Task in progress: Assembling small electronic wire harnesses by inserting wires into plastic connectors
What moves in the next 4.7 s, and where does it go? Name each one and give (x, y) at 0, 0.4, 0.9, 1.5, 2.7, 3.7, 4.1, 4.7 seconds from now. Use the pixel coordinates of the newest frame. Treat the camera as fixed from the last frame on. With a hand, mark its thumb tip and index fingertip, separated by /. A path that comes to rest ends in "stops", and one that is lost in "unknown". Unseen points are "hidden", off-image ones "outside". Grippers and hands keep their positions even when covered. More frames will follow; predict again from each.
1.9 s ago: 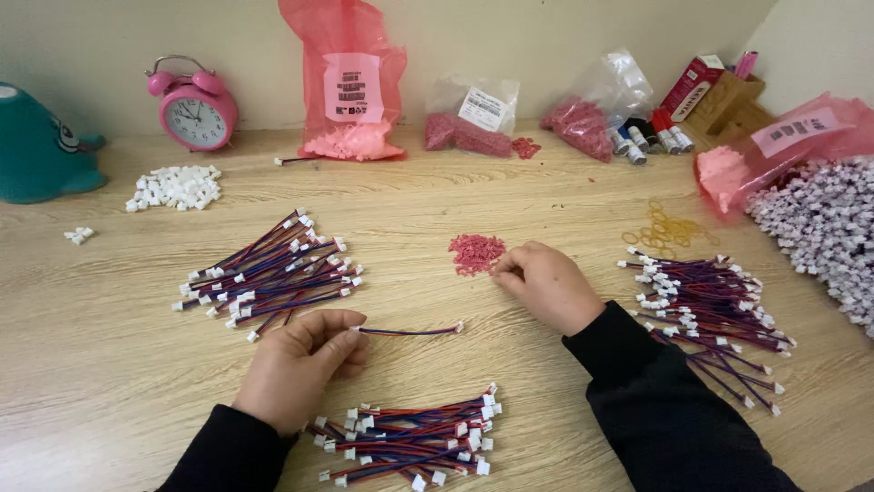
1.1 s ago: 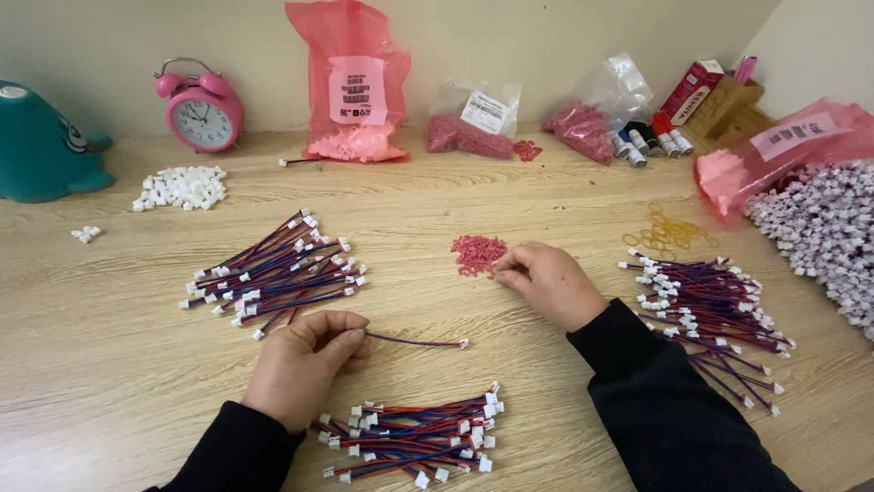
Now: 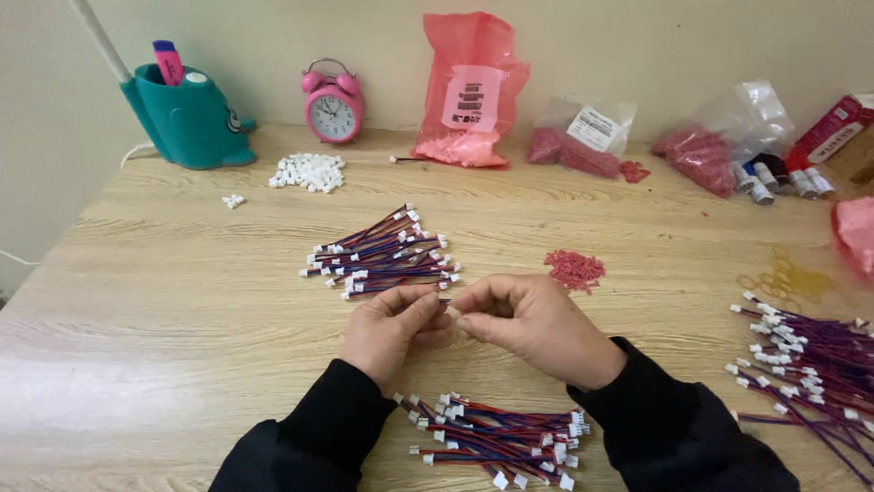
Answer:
red and blue wire harness with white connectors: (451, 302) (453, 306) (473, 305) (475, 309) (500, 394) hidden hidden hidden
red and blue wire harness with white connectors: hidden hidden hidden hidden hidden (506, 344) (503, 350) (497, 329)
left hand: (435, 297)/(437, 292) (436, 297)/(437, 292) (441, 302)/(440, 287) (443, 305)/(440, 285) (424, 290)/(421, 270) (458, 332)/(461, 339) (456, 325)/(460, 328) (450, 313)/(450, 315)
right hand: (456, 325)/(447, 303) (446, 306)/(442, 291) (445, 306)/(437, 297) (446, 312)/(443, 304) (477, 382)/(498, 388) (609, 298)/(586, 294) (616, 293)/(616, 297) (578, 293)/(576, 286)

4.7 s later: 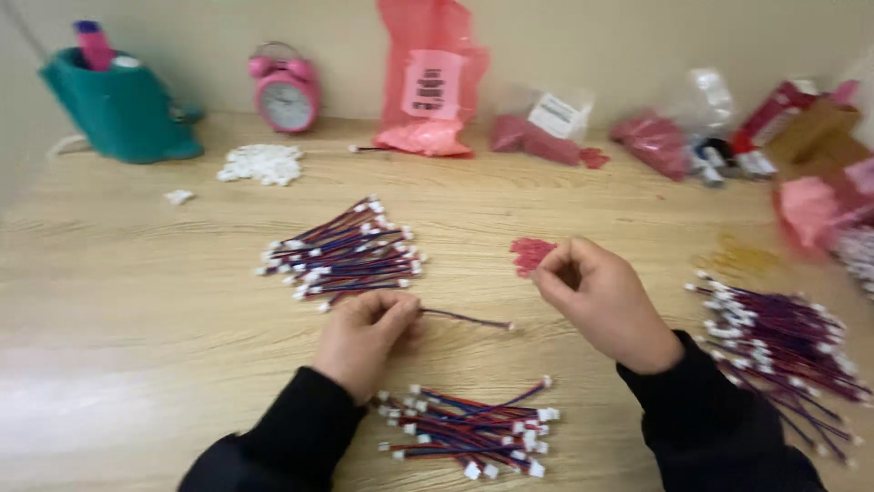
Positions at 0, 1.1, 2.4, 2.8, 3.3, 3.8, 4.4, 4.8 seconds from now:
red and blue wire harness with white connectors: (464, 318) (416, 292) (439, 297) (443, 299) (446, 298) (462, 319) (426, 294) (421, 298)
left hand: (416, 304)/(417, 307) (396, 284)/(395, 280) (408, 295)/(404, 277) (404, 292)/(404, 276) (404, 292)/(404, 276) (401, 286)/(410, 284) (402, 293)/(405, 283) (399, 292)/(400, 287)
right hand: (542, 278)/(540, 271) (412, 299)/(409, 286) (413, 306)/(413, 281) (405, 307)/(403, 299) (410, 304)/(406, 295) (446, 265)/(437, 261) (436, 290)/(433, 267) (418, 303)/(412, 292)

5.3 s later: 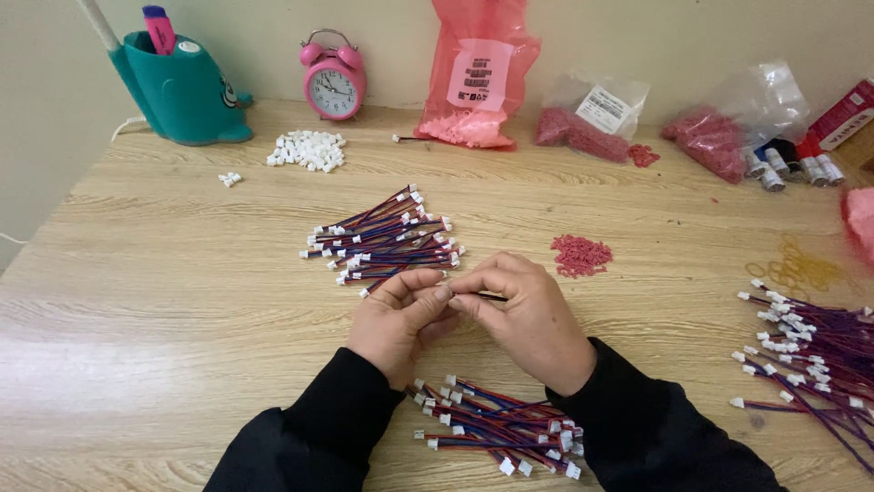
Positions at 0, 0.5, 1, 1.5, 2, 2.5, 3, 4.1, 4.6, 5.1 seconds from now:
red and blue wire harness with white connectors: (489, 297) (491, 293) (491, 291) (489, 292) (487, 299) (496, 303) (452, 271) hidden hidden hidden
left hand: (445, 289)/(440, 278) (448, 291)/(442, 278) (447, 290)/(440, 275) (444, 289)/(438, 273) (447, 291)/(443, 276) (446, 294)/(440, 275) (402, 267)/(394, 248) (457, 317)/(463, 305) (454, 310)/(458, 300) (454, 309)/(460, 304)
right hand: (452, 297)/(447, 290) (455, 296)/(448, 285) (454, 293)/(450, 286) (458, 290)/(452, 286) (454, 295)/(448, 295) (462, 300)/(449, 294) (472, 330)/(478, 313) (604, 297)/(593, 289) (605, 290)/(592, 280) (566, 282)/(574, 289)

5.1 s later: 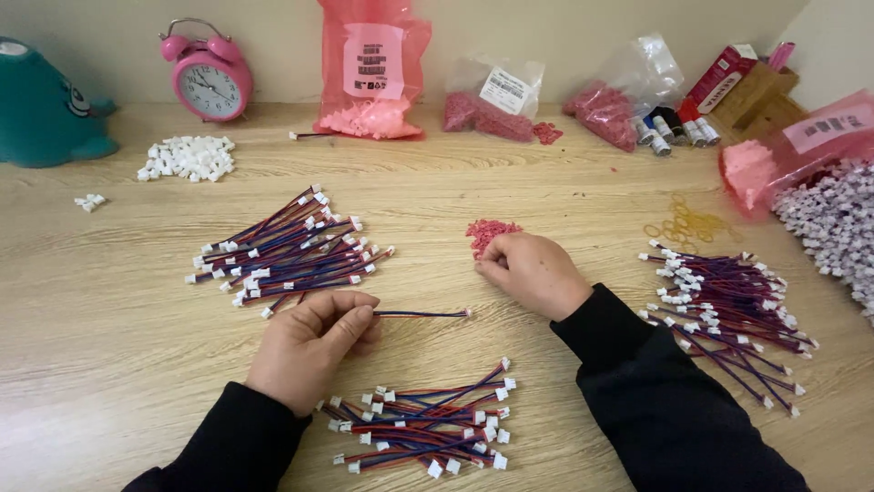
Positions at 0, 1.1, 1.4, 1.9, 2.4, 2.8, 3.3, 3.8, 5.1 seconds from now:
red and blue wire harness with white connectors: (421, 313) (366, 293) (383, 295) (392, 299) (403, 302) (406, 305) (431, 381) (432, 398) (432, 398)
left hand: (367, 313)/(374, 307) (347, 296)/(343, 276) (354, 300)/(350, 276) (354, 300)/(348, 274) (362, 305)/(354, 278) (358, 300)/(353, 275) (355, 301)/(347, 270) (380, 327)/(386, 313) (375, 329)/(380, 317)
right hand: (483, 266)/(492, 272) (356, 296)/(349, 292) (351, 304)/(343, 294) (349, 308)/(346, 304) (370, 309)/(356, 303) (361, 304)/(344, 299) (415, 366)/(429, 371) (439, 302)/(437, 299) (490, 272)/(494, 270)

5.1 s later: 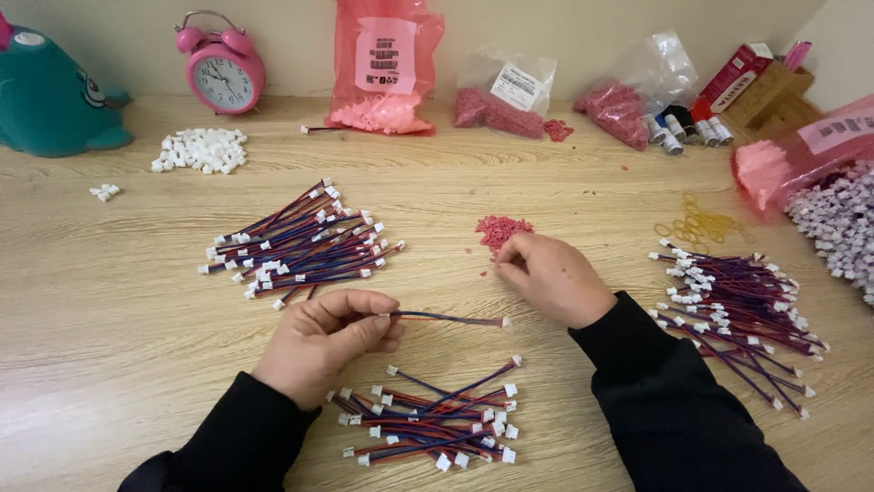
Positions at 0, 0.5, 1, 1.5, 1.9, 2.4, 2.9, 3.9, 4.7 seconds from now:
red and blue wire harness with white connectors: (448, 317) (430, 293) (433, 307) (407, 288) (384, 292) (390, 288) (408, 289) (415, 286) (439, 384)
left hand: (385, 321)/(391, 311) (373, 304)/(378, 290) (379, 308)/(386, 296) (368, 295)/(373, 281) (365, 290)/(368, 275) (370, 293)/(365, 270) (367, 294)/(360, 269) (362, 294)/(357, 262) (277, 258)/(279, 241)
right hand: (500, 268)/(503, 266) (475, 242)/(477, 240) (454, 238)/(463, 241) (405, 270)/(392, 264) (373, 298)/(365, 285) (366, 292)/(361, 288) (365, 296)/(360, 293) (376, 294)/(363, 288) (424, 378)/(426, 369)

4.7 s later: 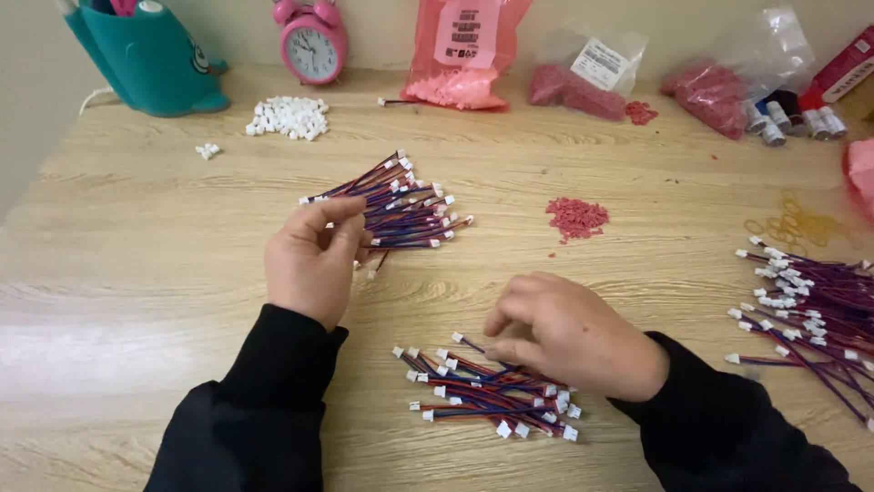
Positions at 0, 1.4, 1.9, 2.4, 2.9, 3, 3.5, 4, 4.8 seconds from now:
red and blue wire harness with white connectors: (503, 355) (522, 331) stops
red and blue wire harness with white connectors: hidden (505, 285) (494, 274) (462, 264) (456, 253) (459, 253) (461, 252) (477, 254) (486, 258)
left hand: (359, 220)/(362, 204) (458, 279)/(465, 271) (454, 273)/(455, 261) (438, 252)/(441, 250) (435, 249)/(437, 253) (435, 251)/(436, 254) (433, 253)/(431, 238) (442, 260)/(438, 236) (435, 256)/(433, 233)
right hand: (490, 346)/(493, 339) (553, 263)/(562, 257) (555, 241)/(555, 237) (466, 254)/(457, 248) (458, 260)/(451, 242) (454, 259)/(444, 244) (447, 255)/(443, 247) (447, 268)/(448, 244) (444, 260)/(437, 252)

